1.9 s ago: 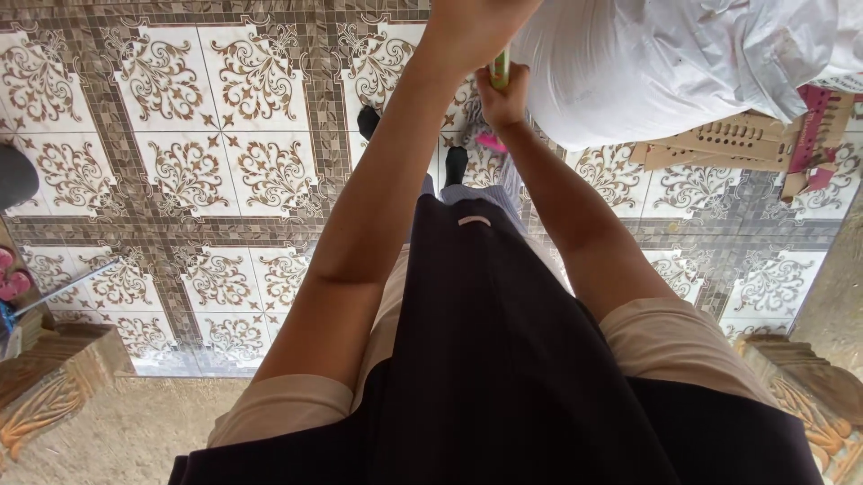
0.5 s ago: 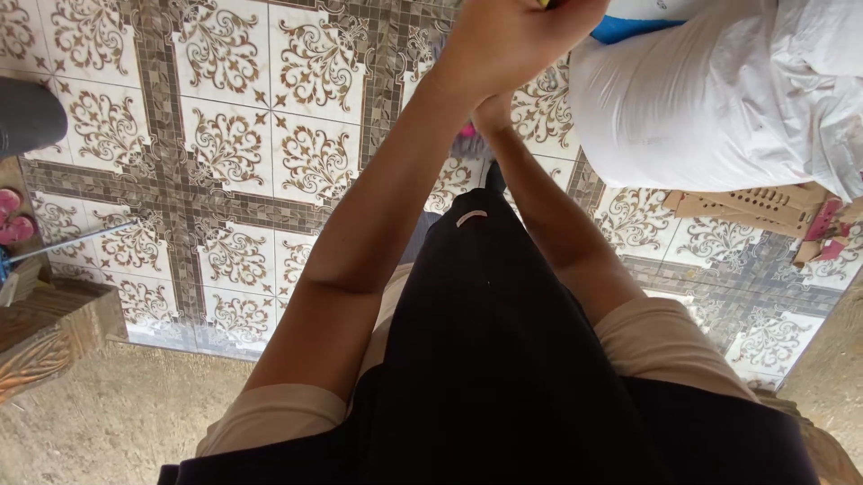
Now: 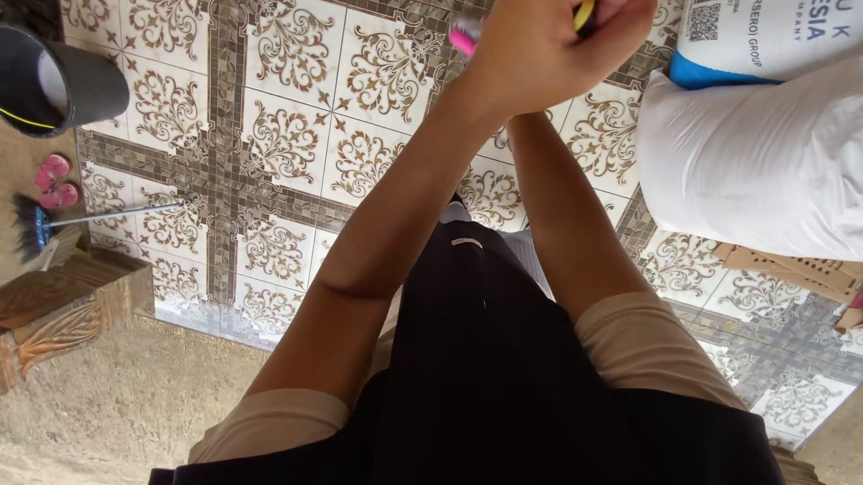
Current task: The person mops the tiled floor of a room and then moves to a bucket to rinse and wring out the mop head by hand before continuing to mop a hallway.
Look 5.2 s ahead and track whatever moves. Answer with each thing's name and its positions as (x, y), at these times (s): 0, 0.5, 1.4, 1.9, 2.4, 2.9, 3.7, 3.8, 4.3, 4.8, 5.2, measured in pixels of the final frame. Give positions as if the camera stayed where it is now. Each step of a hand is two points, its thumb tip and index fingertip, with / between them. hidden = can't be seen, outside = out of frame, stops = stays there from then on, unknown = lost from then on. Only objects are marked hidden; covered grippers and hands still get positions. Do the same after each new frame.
string mop with yellow handle and pink clamp: (492, 38) (453, 105) (436, 88) (433, 128) (392, 9) (396, 91) (341, 23) (335, 56) (281, 2) (239, 16) (169, 9)
left hand: outside/(590, 33) (590, 11)/(564, 24) (504, 19)/(498, 38) (484, 74)/(482, 64) outside (448, 45)/(444, 48) outside (396, 14)/(397, 2) outside outside outside
right hand: (479, 37)/(501, 0) (467, 87)/(476, 33) (423, 97)/(451, 112) outside/(439, 27) (358, 26)/(388, 64) outside outside outside outside outside outside

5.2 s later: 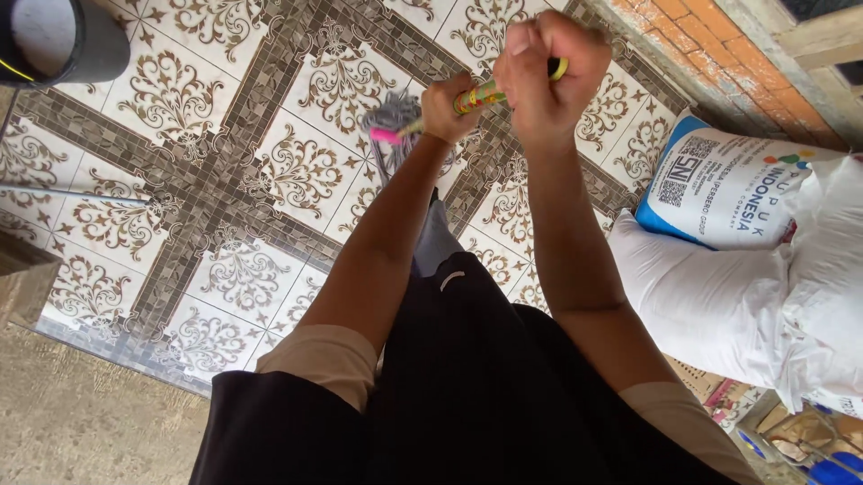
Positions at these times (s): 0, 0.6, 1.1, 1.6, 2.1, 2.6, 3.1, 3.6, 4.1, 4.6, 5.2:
string mop with yellow handle and pink clamp: (440, 115) (419, 50) outside outside outside outside outside outside outside outside outside
left hand: (481, 97)/(473, 97) (451, 29)/(442, 33) outside outside outside outside outside outside outside outside outside
right hand: (520, 37)/(541, 81) outside outside outside outside outside unknown

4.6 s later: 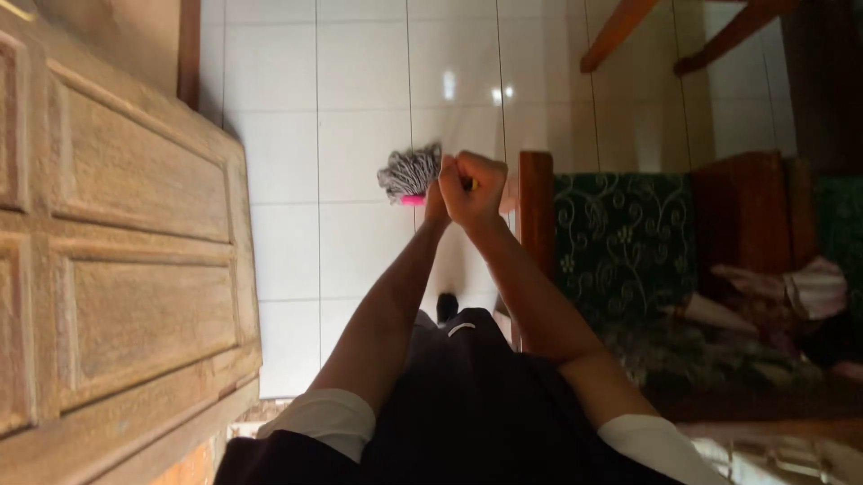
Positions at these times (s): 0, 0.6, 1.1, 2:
string mop with yellow handle and pink clamp: (438, 194) (456, 23) outside outside
left hand: (455, 169)/(463, 173) (480, 35)/(479, 48) outside outside
right hand: (446, 160)/(463, 184) outside outside outside

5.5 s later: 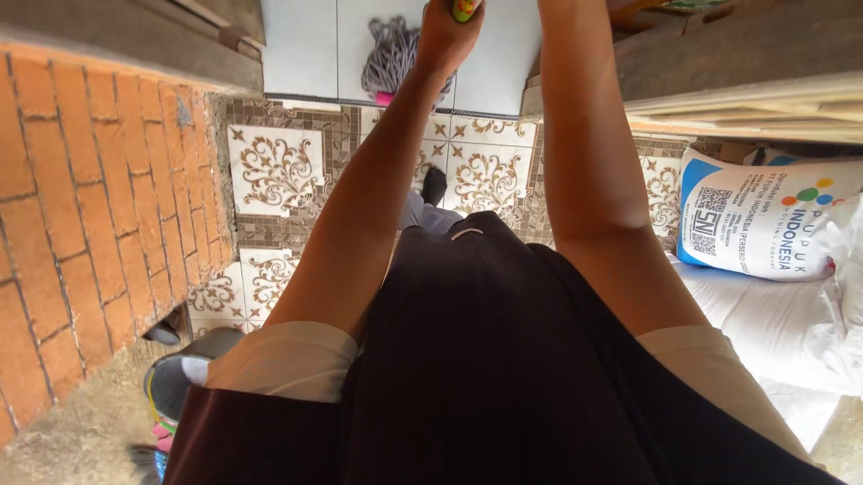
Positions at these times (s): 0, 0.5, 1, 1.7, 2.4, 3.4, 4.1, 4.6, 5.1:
string mop with yellow handle and pink clamp: (438, 38) (353, 185) (280, 239) (292, 199) outside outside outside outside hidden
paneled wooden door with brass handle: (216, 16) (216, 16) (216, 16) (216, 16) (216, 16) (216, 16) (216, 16) outside outside
left hand: (483, 6)/(473, 7) (332, 137)/(307, 84) (314, 264)/(308, 278) (195, 189)/(201, 221) unknown

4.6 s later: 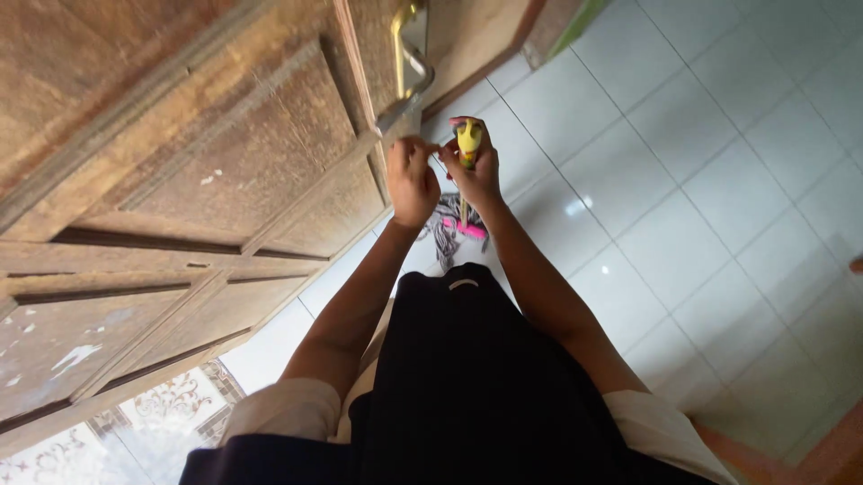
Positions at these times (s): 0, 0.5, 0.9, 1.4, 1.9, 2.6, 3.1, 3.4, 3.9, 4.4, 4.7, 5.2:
string mop with yellow handle and pink clamp: (465, 193) (467, 147) (484, 131) (541, 177) (582, 215) (565, 179) (470, 188) (386, 208) (331, 249) (293, 268) (291, 272) (257, 301)
paneled wooden door with brass handle: (196, 242) (234, 222) (270, 222) (363, 241) (473, 308) (383, 479) stops
left hand: (426, 167)/(436, 151) (441, 94)/(413, 61) (450, 76)/(413, 67) (506, 135)/(459, 135) (568, 211)/(556, 200) (512, 170)/(489, 174) (424, 171)/(397, 177) (394, 195)/(349, 197) (306, 193)/(307, 206) (217, 245)/(234, 252) (209, 247)/(210, 258) (178, 303)/(203, 313)
right hand: (443, 150)/(453, 126) (434, 106)/(422, 76) (440, 89)/(426, 50) (489, 137)/(476, 99) (553, 207)/(533, 206) (623, 169)/(622, 157) (564, 163)/(556, 144) (391, 210)/(378, 205) (333, 261)/(312, 254) (302, 282)/(285, 276) (305, 283)/(292, 276) (280, 328)/(269, 324)

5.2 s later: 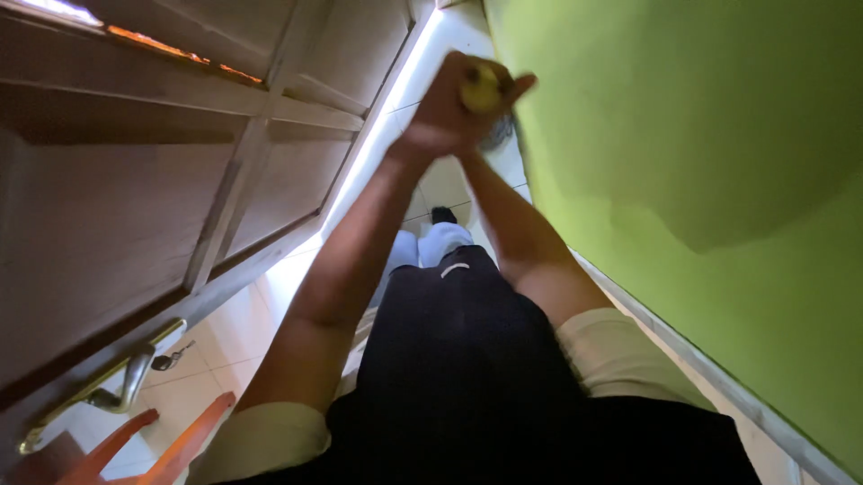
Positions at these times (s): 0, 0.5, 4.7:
string mop with yellow handle and pink clamp: (479, 119) (459, 78) (453, 13)
left hand: (521, 90)/(496, 110) outside outside
right hand: (435, 102)/(443, 87) (443, 79)/(450, 66) outside

